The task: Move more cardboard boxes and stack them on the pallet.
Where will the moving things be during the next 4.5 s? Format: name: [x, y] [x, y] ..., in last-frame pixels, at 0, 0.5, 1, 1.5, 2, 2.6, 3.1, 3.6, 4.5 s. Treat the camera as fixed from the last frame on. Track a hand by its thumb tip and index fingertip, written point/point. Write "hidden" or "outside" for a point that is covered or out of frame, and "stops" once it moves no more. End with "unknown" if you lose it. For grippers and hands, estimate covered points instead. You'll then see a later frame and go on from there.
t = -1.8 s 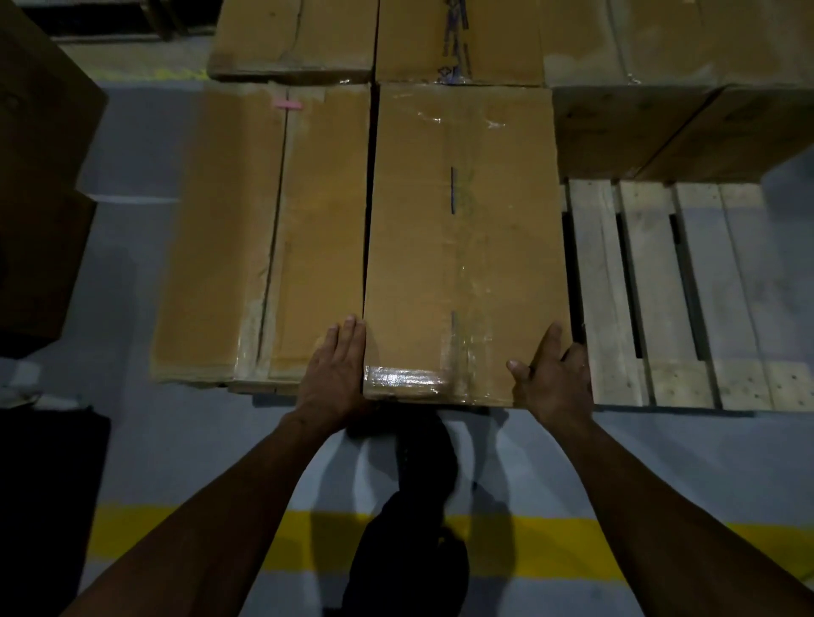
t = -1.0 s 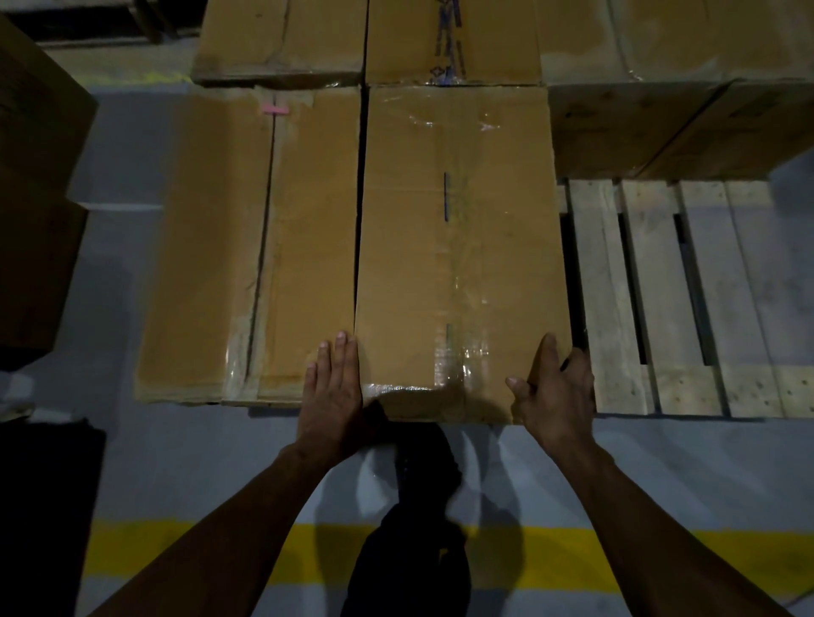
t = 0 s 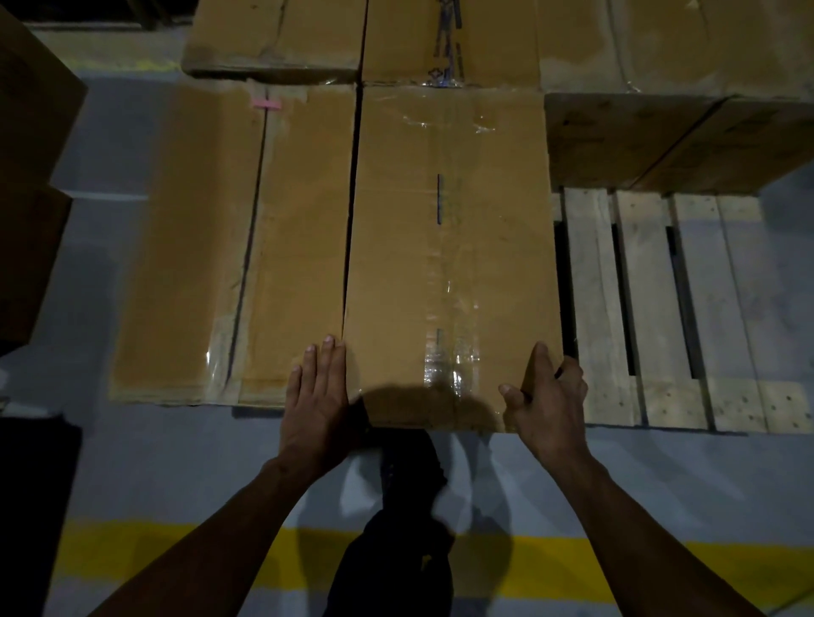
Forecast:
wide cardboard box with clear tape: [452, 257] [456, 256] [456, 253] [455, 244] [452, 239] [452, 233] [434, 227] stops
left hand: [366, 418]/[334, 347] [355, 428]/[336, 351] [338, 414]/[337, 352] [336, 413]/[341, 349] [336, 412]/[343, 352] [328, 395]/[342, 340] [339, 409]/[336, 353] outside/[398, 604] unknown
right hand: [507, 383]/[544, 341] [470, 434]/[500, 357] [488, 425]/[488, 354] [491, 415]/[486, 341] [485, 405]/[484, 337] [496, 417]/[488, 350] [490, 438]/[496, 400] outside unknown

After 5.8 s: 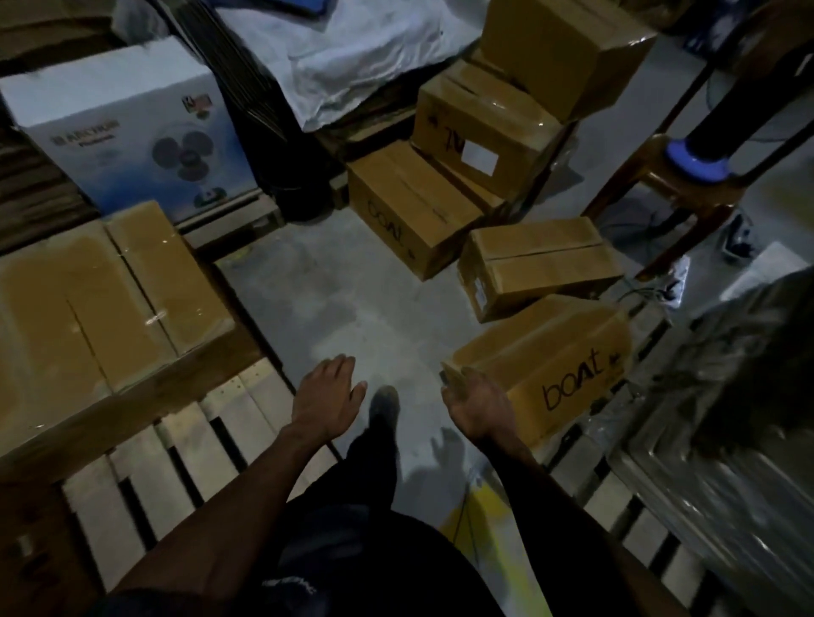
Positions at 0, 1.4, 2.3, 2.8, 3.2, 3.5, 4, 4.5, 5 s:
cardboard box with Flipkart tape: [412, 206] [412, 206] [413, 206] [393, 216] [364, 251] [356, 271] [360, 268] [358, 227] [327, 201]
left hand: [362, 382]/[346, 363] [405, 136]/[389, 149] [404, 200]/[397, 204] [386, 213]/[375, 219] [357, 253]/[342, 267] [347, 273]/[333, 290] [356, 268]/[339, 284] [354, 222]/[322, 243] [323, 205]/[253, 219]
right hand: [441, 383]/[459, 371] [443, 118]/[450, 122] unknown

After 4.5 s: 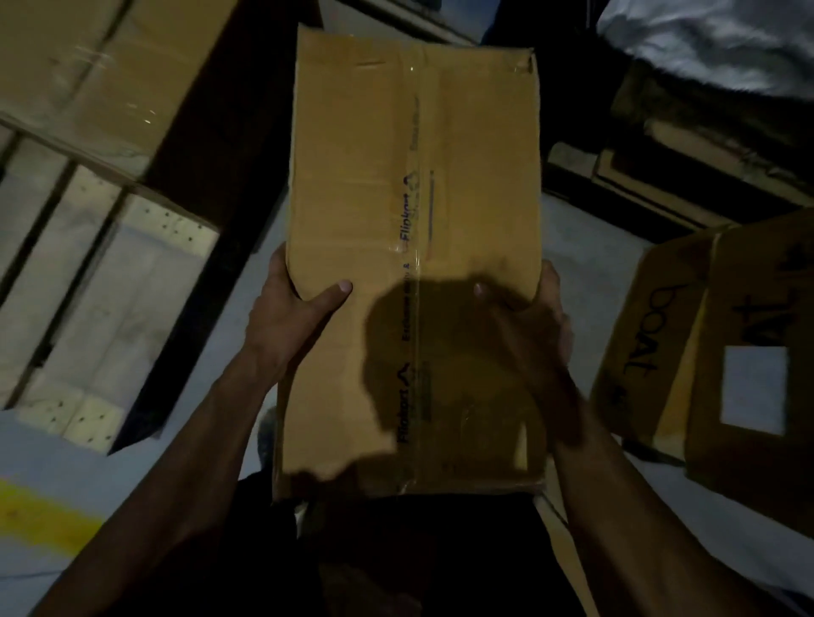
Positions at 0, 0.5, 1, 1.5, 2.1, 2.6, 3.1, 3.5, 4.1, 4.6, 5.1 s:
cardboard box with Flipkart tape: [413, 270] outside hidden hidden hidden hidden hidden hidden hidden hidden outside
left hand: [353, 280]/[298, 237] outside unknown
right hand: [478, 282]/[539, 256] [135, 314]/[405, 133] unknown

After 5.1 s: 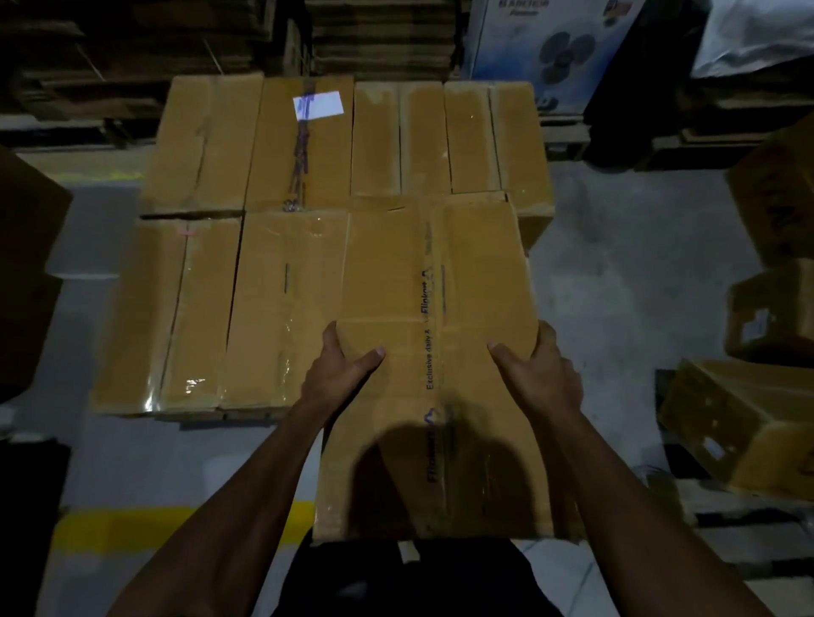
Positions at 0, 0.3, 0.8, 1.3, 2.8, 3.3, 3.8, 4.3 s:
cardboard box with Flipkart tape: [440, 363] [431, 352] [412, 333] [408, 316] stops
left hand: [388, 345]/[342, 319] [386, 336]/[352, 317] [376, 325]/[359, 310] [374, 314]/[342, 298] [358, 417]/[341, 370] [352, 406]/[342, 372] [346, 407]/[340, 376] [344, 403]/[340, 376]
right hand: [494, 339]/[539, 321] [471, 332]/[510, 320] [442, 325]/[472, 314] [435, 309]/[462, 300] [421, 412]/[440, 374] [423, 409]/[439, 373] [424, 408]/[440, 370] [427, 404]/[438, 366]

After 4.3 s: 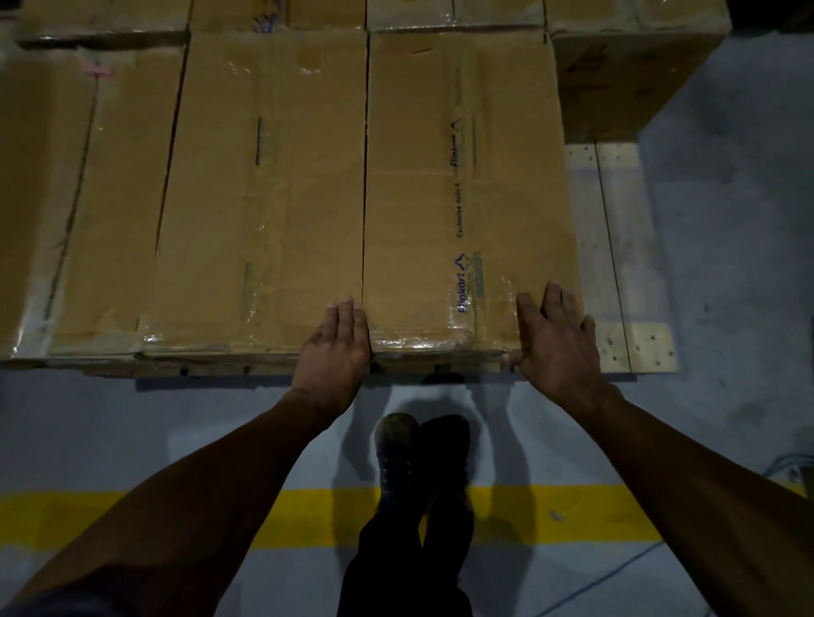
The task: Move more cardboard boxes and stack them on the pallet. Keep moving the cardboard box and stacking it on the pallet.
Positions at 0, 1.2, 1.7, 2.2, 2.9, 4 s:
cardboard box with Flipkart tape: [466, 191] [441, 175] stops
left hand: [359, 347]/[353, 301] [381, 422]/[356, 414] [549, 547]/[482, 412] unknown
right hand: [506, 352]/[527, 287] [629, 511]/[651, 459] outside unknown

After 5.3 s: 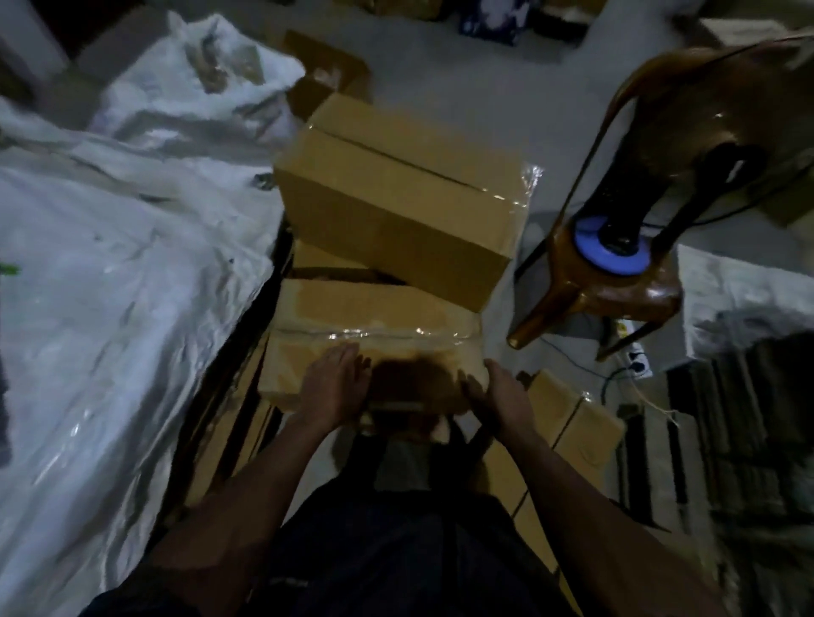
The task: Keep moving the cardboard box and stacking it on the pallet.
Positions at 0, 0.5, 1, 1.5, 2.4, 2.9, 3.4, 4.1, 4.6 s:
plain cardboard box with dark center seam: [407, 193] [407, 193] [396, 194] [389, 211] [368, 256] [375, 255] [398, 282] [452, 330] [523, 469]
left hand: [364, 372]/[352, 353] [384, 270]/[372, 248] [418, 203]/[410, 220] [426, 212]/[390, 231] [375, 246]/[338, 242] [377, 239]/[325, 223] [392, 252]/[342, 230] [403, 299]/[382, 240] [481, 442]/[501, 362]
right hand: [467, 374]/[478, 371] [476, 278]/[499, 269] [485, 167]/[502, 163] [460, 159]/[480, 137] [442, 233]/[467, 223] unknown

